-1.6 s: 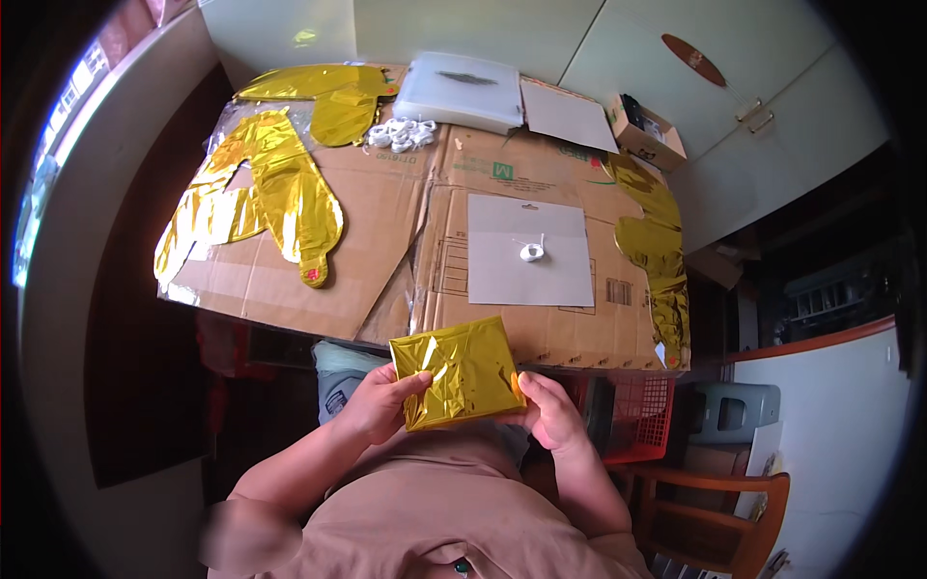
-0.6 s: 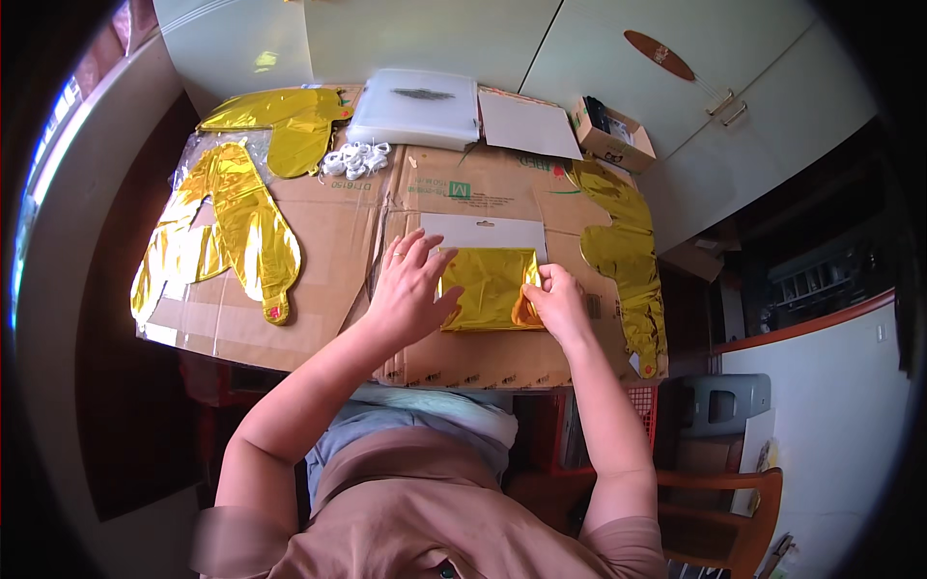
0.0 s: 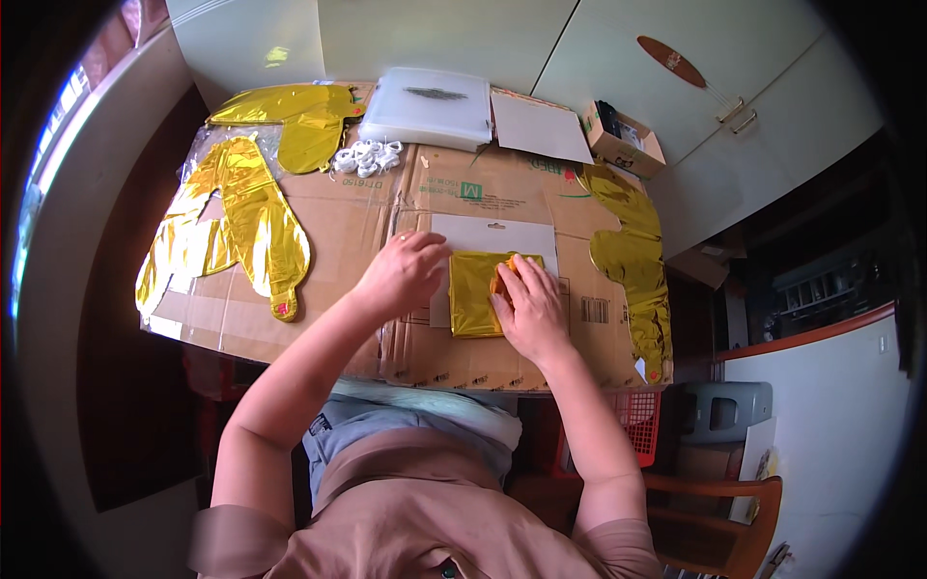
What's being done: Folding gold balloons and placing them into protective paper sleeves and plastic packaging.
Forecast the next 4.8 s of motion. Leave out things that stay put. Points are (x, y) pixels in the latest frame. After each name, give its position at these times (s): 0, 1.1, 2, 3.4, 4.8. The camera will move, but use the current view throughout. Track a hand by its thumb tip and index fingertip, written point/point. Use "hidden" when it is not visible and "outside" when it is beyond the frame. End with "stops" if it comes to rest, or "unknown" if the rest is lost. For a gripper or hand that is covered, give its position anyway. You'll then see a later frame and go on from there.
folded gold foil balloon: (492, 294) (495, 294) (494, 291) (498, 269) hidden
left hand: (442, 276)/(450, 254) (447, 248)/(447, 242) (466, 253)/(460, 236) (479, 252)/(478, 241) (461, 375)/(458, 313)
right hand: (496, 296)/(506, 265) (499, 291)/(507, 266) (500, 270)/(507, 248) (482, 307)/(492, 271) unknown

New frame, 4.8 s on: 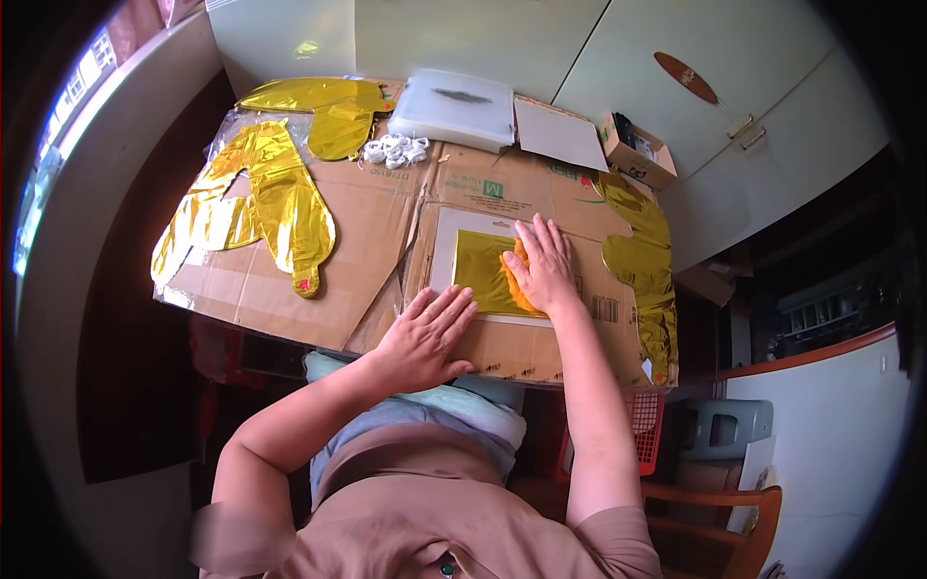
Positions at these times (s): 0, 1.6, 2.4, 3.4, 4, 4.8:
folded gold foil balloon: hidden (483, 343) (484, 331) hidden (485, 324) (486, 316)
white backing card with hang hole: hidden (473, 335) (474, 323) hidden (479, 315) (481, 307)
clear plastic bag with warning text: (471, 297) (470, 333) (469, 308) (473, 299) (472, 300) (479, 288)
left hand: (475, 364)/(476, 302) (454, 381)/(468, 381) (420, 320)/(438, 303) (412, 306)/(429, 304) (417, 311)/(426, 300) (450, 301)/(453, 289)

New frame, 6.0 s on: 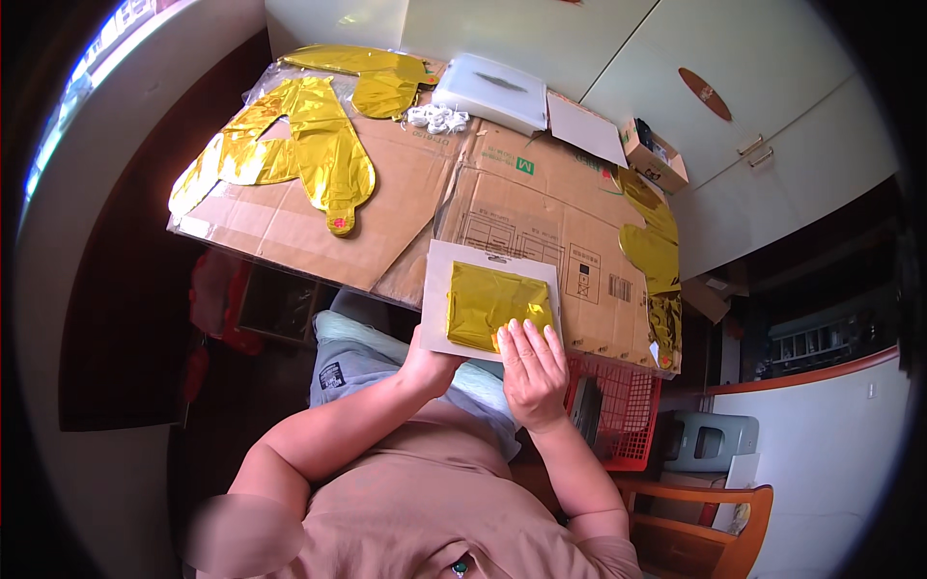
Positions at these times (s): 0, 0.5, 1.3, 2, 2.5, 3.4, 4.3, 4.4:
folded gold foil balloon: (498, 307) (498, 304) (503, 273) (500, 268) (501, 271) stops
white backing card with hang hole: (491, 301) (492, 298) (497, 267) (493, 264) (496, 264) (491, 270) stops
clear plastic bag with warning text: (491, 297) (492, 295) (497, 271) (493, 268) (496, 268) stops
left hand: (476, 330)/(480, 309) (474, 331)/(478, 317) (477, 332)/(490, 332) (472, 329)/(483, 333) (473, 326)/(475, 271) (487, 324)/(490, 230) (469, 249)/(471, 217) (468, 250)/(472, 218)
right hand: (507, 353)/(505, 330) (489, 357)/(482, 341) (495, 326)/(496, 311) (511, 325)/(518, 315) (533, 328)/(551, 297) (534, 331)/(547, 301) (498, 349)/(505, 327) (498, 348)/(507, 323)

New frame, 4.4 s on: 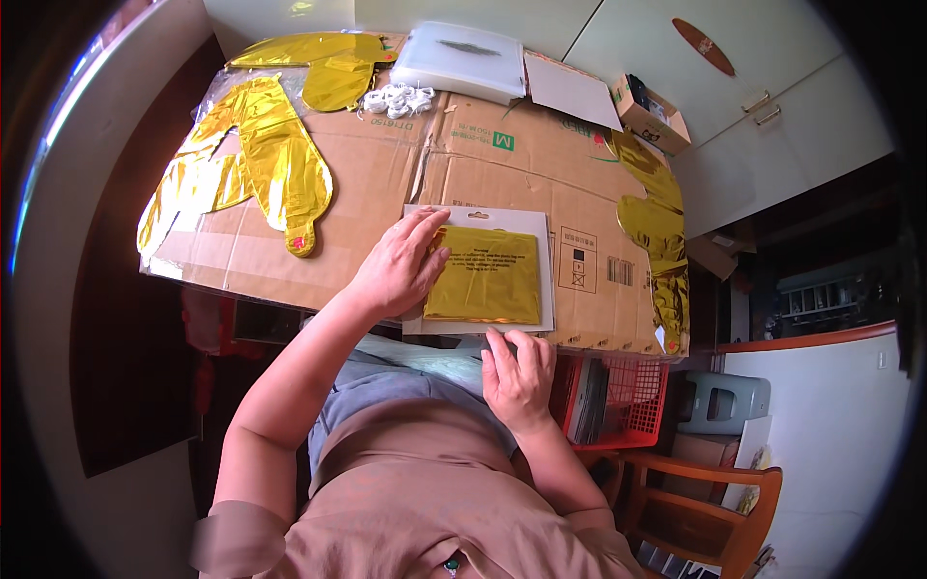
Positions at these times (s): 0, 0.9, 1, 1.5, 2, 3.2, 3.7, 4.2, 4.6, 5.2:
left hand: (442, 250)/(443, 213) (442, 250)/(447, 215) (443, 250)/(447, 215) (458, 269)/(457, 219) (477, 302)/(469, 231) (456, 336)/(478, 246) (482, 305)/(480, 224) (481, 281)/(477, 211) (477, 265)/(486, 203) (454, 333)/(501, 275)
right hand: (486, 352)/(493, 327) (456, 353)/(478, 307) (455, 355)/(476, 307) (457, 353)/(482, 305) (519, 329)/(531, 301) (500, 340)/(522, 266) (517, 291)/(537, 245) (509, 279)/(530, 233) (493, 350)/(493, 328) (495, 357)/(489, 339)

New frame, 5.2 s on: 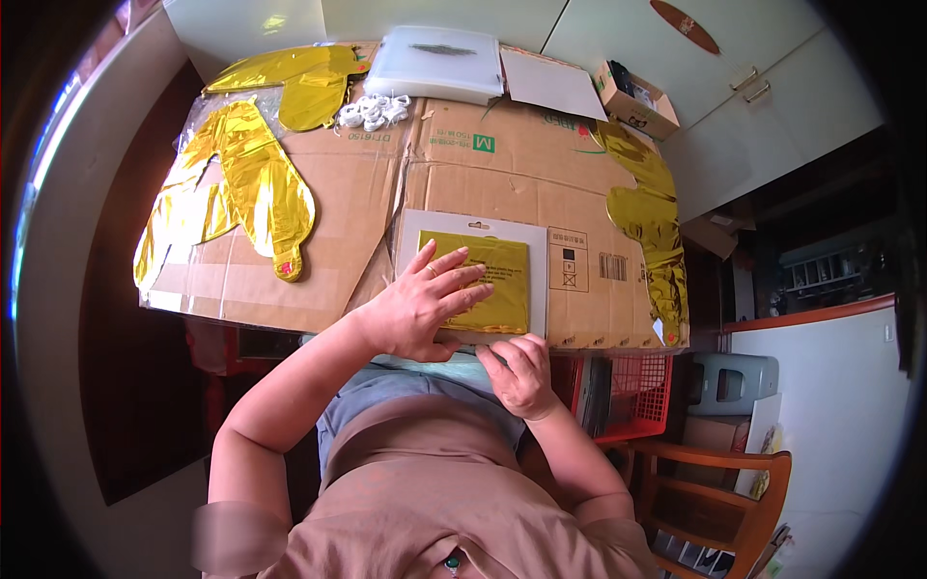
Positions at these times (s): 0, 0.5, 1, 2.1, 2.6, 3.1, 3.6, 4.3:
folded gold foil balloon: (474, 282) (479, 273) (482, 267) (492, 228) (492, 228) (482, 242) (488, 249) (484, 250)
white backing card with hang hole: (472, 276) (478, 268) (482, 263) (488, 225) (488, 225) (481, 236) (486, 245) (483, 245)
clear plastic bag with warning text: (472, 281) (478, 273) (482, 266) (487, 228) (487, 228) (481, 239) (486, 249) (482, 248)
thin translucent straw: hidden hidden hidden hidden (652, 99) (570, 282) (543, 313) (545, 273)
left hand: (448, 343)/(489, 284) (455, 332)/(485, 276) (466, 322)/(479, 274) (471, 293)/(484, 249) (473, 296)/(487, 251) (466, 309)/(472, 281) (475, 298)/(472, 289) (475, 304)/(478, 289)
right hand: (490, 364)/(483, 347) (493, 353)/(487, 340) (495, 347)/(492, 331) (639, 114)/(644, 112) (669, 98)/(667, 101) (589, 300)/(590, 304) (550, 337)/(554, 346) (543, 298)/(557, 300)

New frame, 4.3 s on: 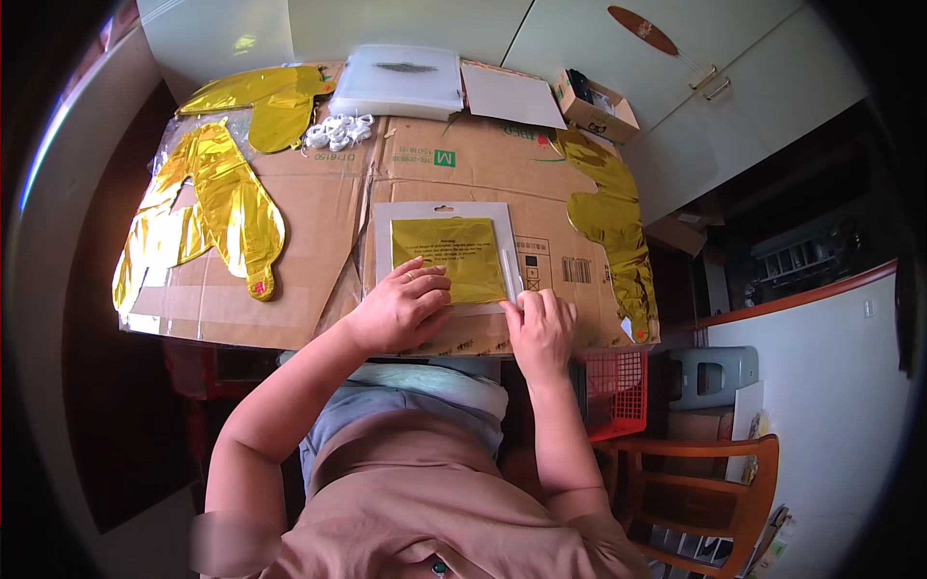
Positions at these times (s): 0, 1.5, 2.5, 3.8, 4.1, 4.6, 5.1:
folded gold foil balloon: (448, 261) (443, 281) hidden (435, 278) stops
white backing card with hang hole: (446, 256) (443, 276) hidden (434, 275) stops
clear plastic bag with warning text: (446, 259) (443, 279) hidden (435, 278) stops
thin translucent straw: (510, 279) (504, 298) (504, 298) hidden hidden hidden hidden
left hand: (443, 314)/(445, 299) (468, 351)/(499, 324) unknown
right hand: (509, 304)/(523, 306) (518, 353)/(524, 341) (507, 372)/(512, 371) (487, 313)/(480, 300) (486, 313)/(480, 298) (487, 314)/(480, 298) (486, 337)/(487, 302)

